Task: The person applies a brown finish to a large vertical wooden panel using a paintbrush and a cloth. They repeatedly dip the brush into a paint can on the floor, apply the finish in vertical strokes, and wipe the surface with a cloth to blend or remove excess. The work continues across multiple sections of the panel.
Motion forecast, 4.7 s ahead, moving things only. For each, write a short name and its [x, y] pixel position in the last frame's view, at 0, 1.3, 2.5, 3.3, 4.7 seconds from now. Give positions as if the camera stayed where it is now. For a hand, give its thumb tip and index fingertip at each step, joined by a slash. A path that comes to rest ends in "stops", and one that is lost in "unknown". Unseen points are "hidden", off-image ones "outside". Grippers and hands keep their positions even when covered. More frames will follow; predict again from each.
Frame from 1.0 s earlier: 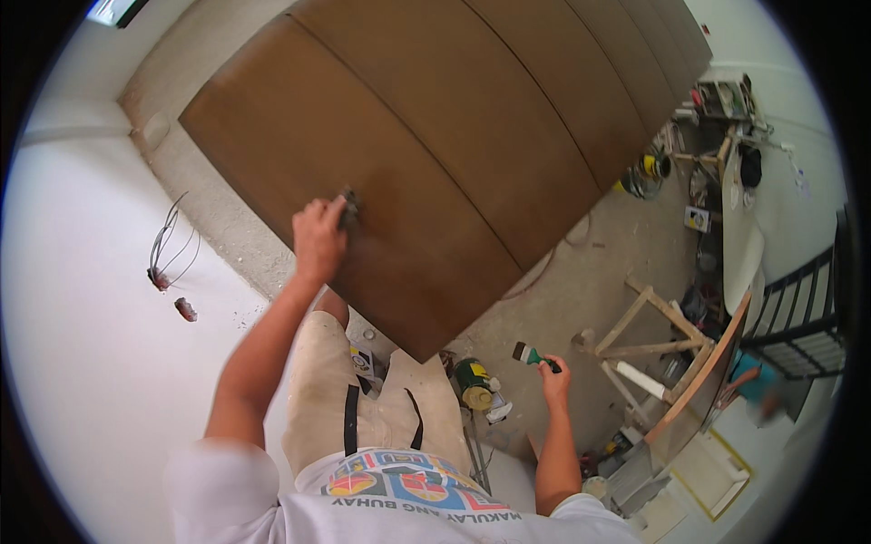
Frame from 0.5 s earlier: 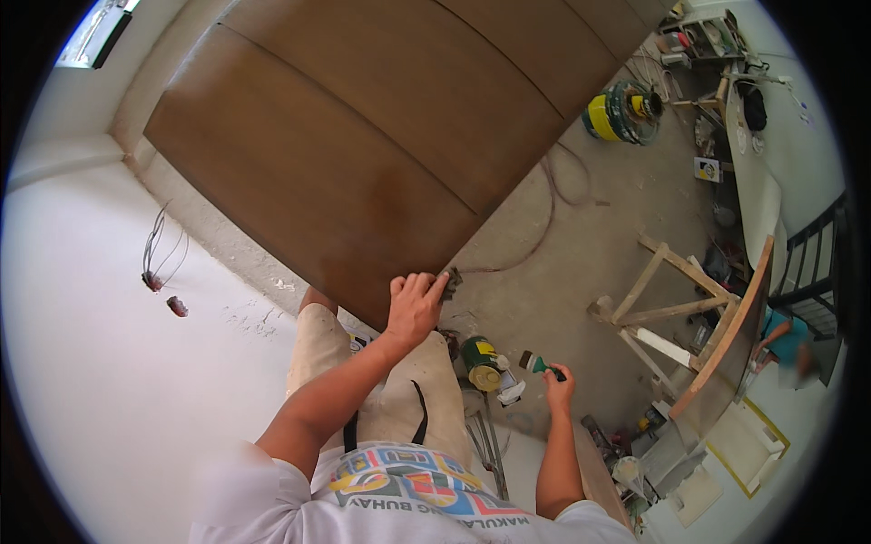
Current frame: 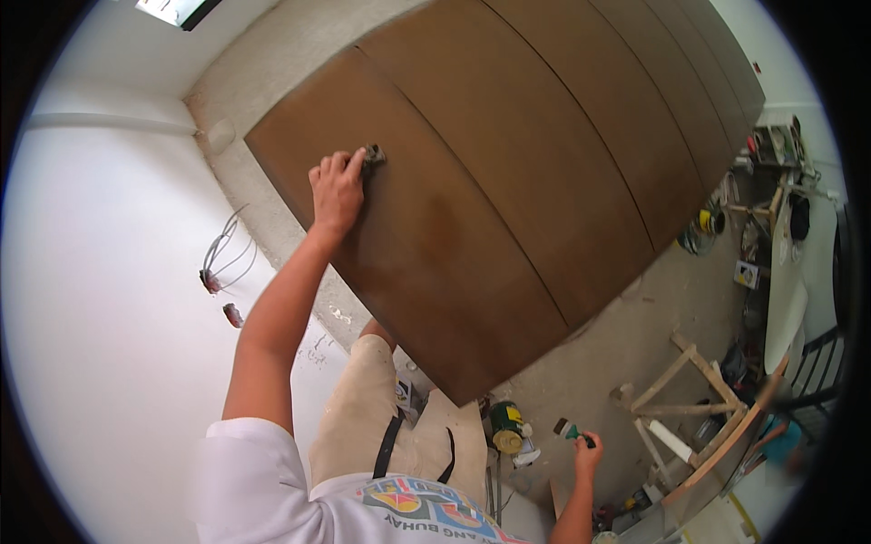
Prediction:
stained dark cloth: [372, 159] [515, 261] [357, 87] [453, 213] [288, 80]
green-handled paintbrush: [572, 431] [558, 427] [565, 426] [555, 423] [556, 419]
left hand: [355, 171]/[362, 150] [498, 277]/[514, 253] [339, 95]/[349, 76] [435, 230]/[447, 204] [276, 92]/[283, 74]
right hand: [581, 438]/[583, 434] [566, 435]/[568, 431] [574, 431]/[576, 427] [564, 431]/[566, 427] [565, 425]/[568, 421]

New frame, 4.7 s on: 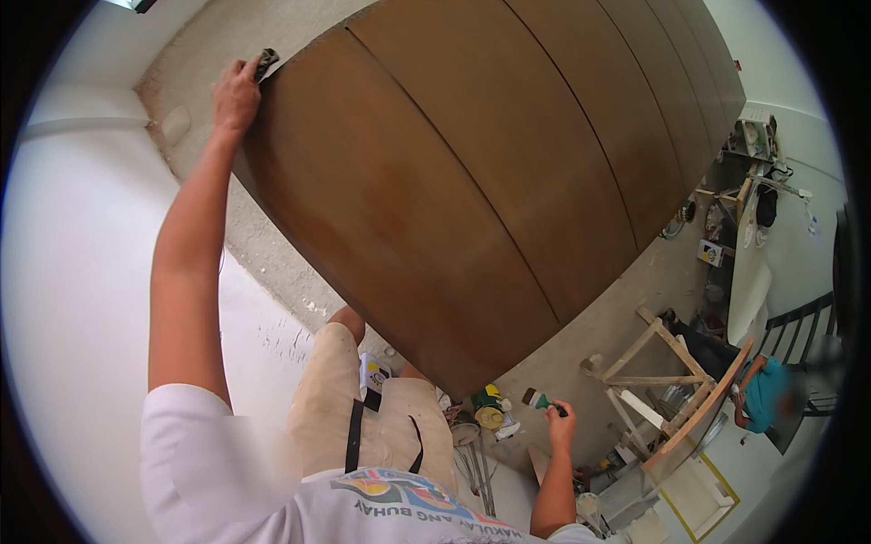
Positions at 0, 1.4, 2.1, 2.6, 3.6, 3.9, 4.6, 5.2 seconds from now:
stained dark cloth: [264, 63] [458, 338] [215, 98] [285, 251] [414, 344] [370, 306] [467, 324] [293, 123]
green-handled paintbrush: [542, 401] [539, 421] [557, 396] [602, 374] [600, 363] [603, 353] [615, 349] [622, 357]
left hand: [250, 76]/[258, 55] [437, 348]/[451, 330] [208, 112]/[208, 94] [264, 245]/[284, 231] [412, 347]/[402, 328] [368, 305]/[363, 281] [472, 354]/[480, 328] [291, 128]/[281, 107]
right hand: [552, 407]/[553, 403] [547, 427]/[549, 421] [567, 402]/[570, 397] [619, 389]/[620, 379] [620, 370]/[619, 361] [622, 363]/[621, 354] [630, 353]/[628, 347] [634, 358]/[634, 353]

